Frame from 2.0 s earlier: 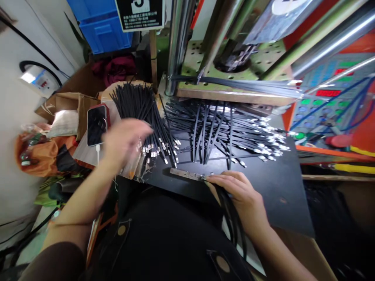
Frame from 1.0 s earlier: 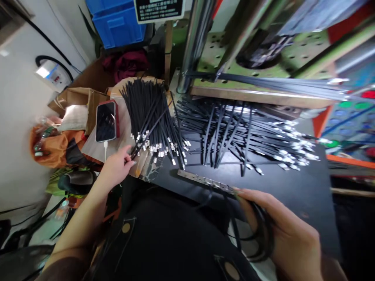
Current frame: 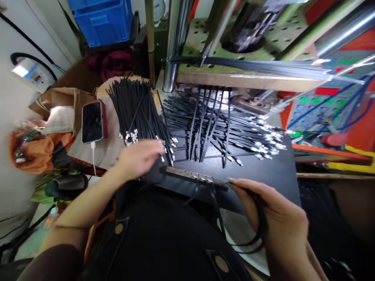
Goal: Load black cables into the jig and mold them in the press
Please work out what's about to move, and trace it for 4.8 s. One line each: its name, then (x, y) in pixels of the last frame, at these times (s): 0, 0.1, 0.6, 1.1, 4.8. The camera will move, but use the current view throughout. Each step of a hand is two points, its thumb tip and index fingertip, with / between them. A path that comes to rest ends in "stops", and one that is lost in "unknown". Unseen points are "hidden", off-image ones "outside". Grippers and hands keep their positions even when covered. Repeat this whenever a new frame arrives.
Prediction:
slotted metal jig bar: (197, 176) (197, 176) (197, 176) (205, 178) (203, 176)
bunch of black cables: (249, 226) (236, 213) (228, 204) (224, 203) (201, 190)
bunch of black cables: (209, 125) (209, 125) (209, 125) (209, 125) (255, 114)
single black cable: (159, 180) (168, 190) (179, 196) hidden hidden
right hand: (232, 186)/(230, 183) (228, 186)/(226, 184) (228, 189)/(216, 187) (224, 135)/(218, 128) unknown

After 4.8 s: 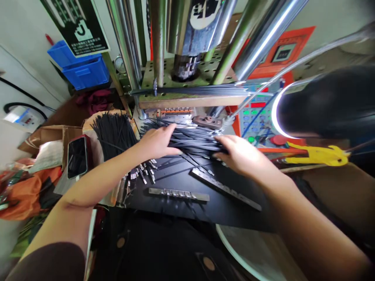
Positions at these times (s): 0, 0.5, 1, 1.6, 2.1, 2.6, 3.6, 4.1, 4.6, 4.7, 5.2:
slotted metal jig bar: (179, 194) (184, 129) (180, 122) (177, 114) (177, 114) hidden hidden hidden hidden hidden hidden
bunch of black cables: (179, 209) (187, 170) (180, 148) stops
bunch of black cables: hidden hidden hidden hidden hidden hidden (140, 155) (169, 183) (221, 234) (219, 228) (209, 233)
left hand: (180, 161)/(180, 142) (161, 134)/(164, 132) (168, 115)/(170, 111) (147, 184)/(163, 186) (132, 210)/(135, 211) (132, 221)/(133, 225) (106, 195)/(120, 187) (127, 171)/(137, 173) (182, 198)/(185, 198) (184, 198)/(187, 198) (154, 162)/(153, 163)

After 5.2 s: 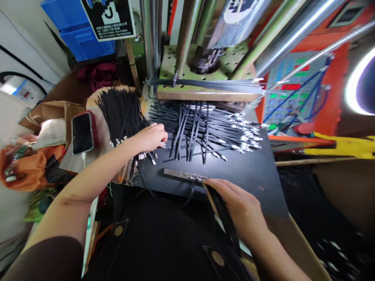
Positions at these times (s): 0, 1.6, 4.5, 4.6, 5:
slotted metal jig bar: hidden hidden (196, 96) (202, 91) (215, 165)
bunch of black cables: (191, 133) (191, 133) (189, 131) (194, 129) (228, 182)
bunch of black cables: (223, 212) (230, 210) (188, 184) stops
left hand: (162, 143)/(162, 143) (166, 171)/(173, 174) unknown
right hand: (212, 189)/(202, 184) (222, 188)/(212, 185) (222, 75)/(212, 72) (228, 96)/(220, 91) (244, 175)/(235, 165)

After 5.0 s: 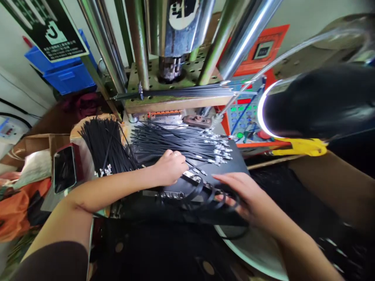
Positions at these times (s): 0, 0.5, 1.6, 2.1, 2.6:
slotted metal jig bar: (198, 182) (211, 190) stops
bunch of black cables: (211, 199) (198, 157) hidden hidden hidden
bunch of black cables: (176, 209) (176, 209) (172, 217) (170, 151) (170, 154)
left hand: (179, 171)/(182, 171) (182, 178)/(184, 161) (144, 202)/(143, 201) unknown
right hand: (222, 191)/(212, 182) (209, 157)/(198, 146) (186, 194)/(178, 191) (184, 106)/(178, 108) (172, 119)/(171, 114)

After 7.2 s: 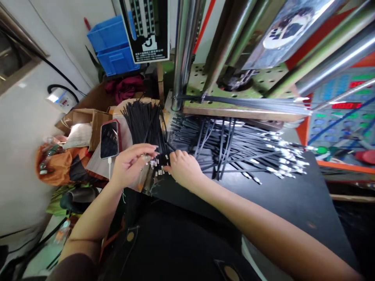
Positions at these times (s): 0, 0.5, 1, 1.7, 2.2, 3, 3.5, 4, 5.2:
slotted metal jig bar: (238, 196) (225, 199) stops
bunch of black cables: (167, 146) (253, 179) (252, 201) (250, 242) (260, 240) (268, 243) (261, 240) (245, 227) hidden
left hand: (149, 159)/(158, 152) (112, 191)/(122, 185) unknown
right hand: (167, 166)/(173, 161) (264, 183)/(270, 196) unknown

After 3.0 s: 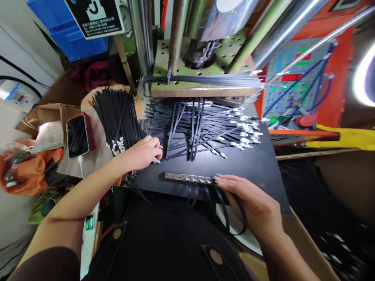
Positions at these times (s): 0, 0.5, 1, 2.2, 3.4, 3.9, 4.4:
slotted metal jig bar: hidden hidden (187, 87) hidden (218, 157) (212, 158) (206, 158)
bunch of black cables: (187, 129) (187, 129) (187, 129) hidden (220, 177) (215, 176) hidden
bunch of black cables: (229, 209) (224, 207) (211, 200) hidden (184, 182) (188, 186) (192, 190)
left hand: (159, 158)/(158, 161) (123, 180)/(130, 176) (152, 170)/(153, 175) unknown
right hand: (222, 189)/(215, 187) (221, 186)/(215, 178) (210, 181)/(207, 176) (207, 105)/(199, 104) (246, 168)/(237, 156) (221, 161)/(206, 150) (219, 175)/(213, 162)

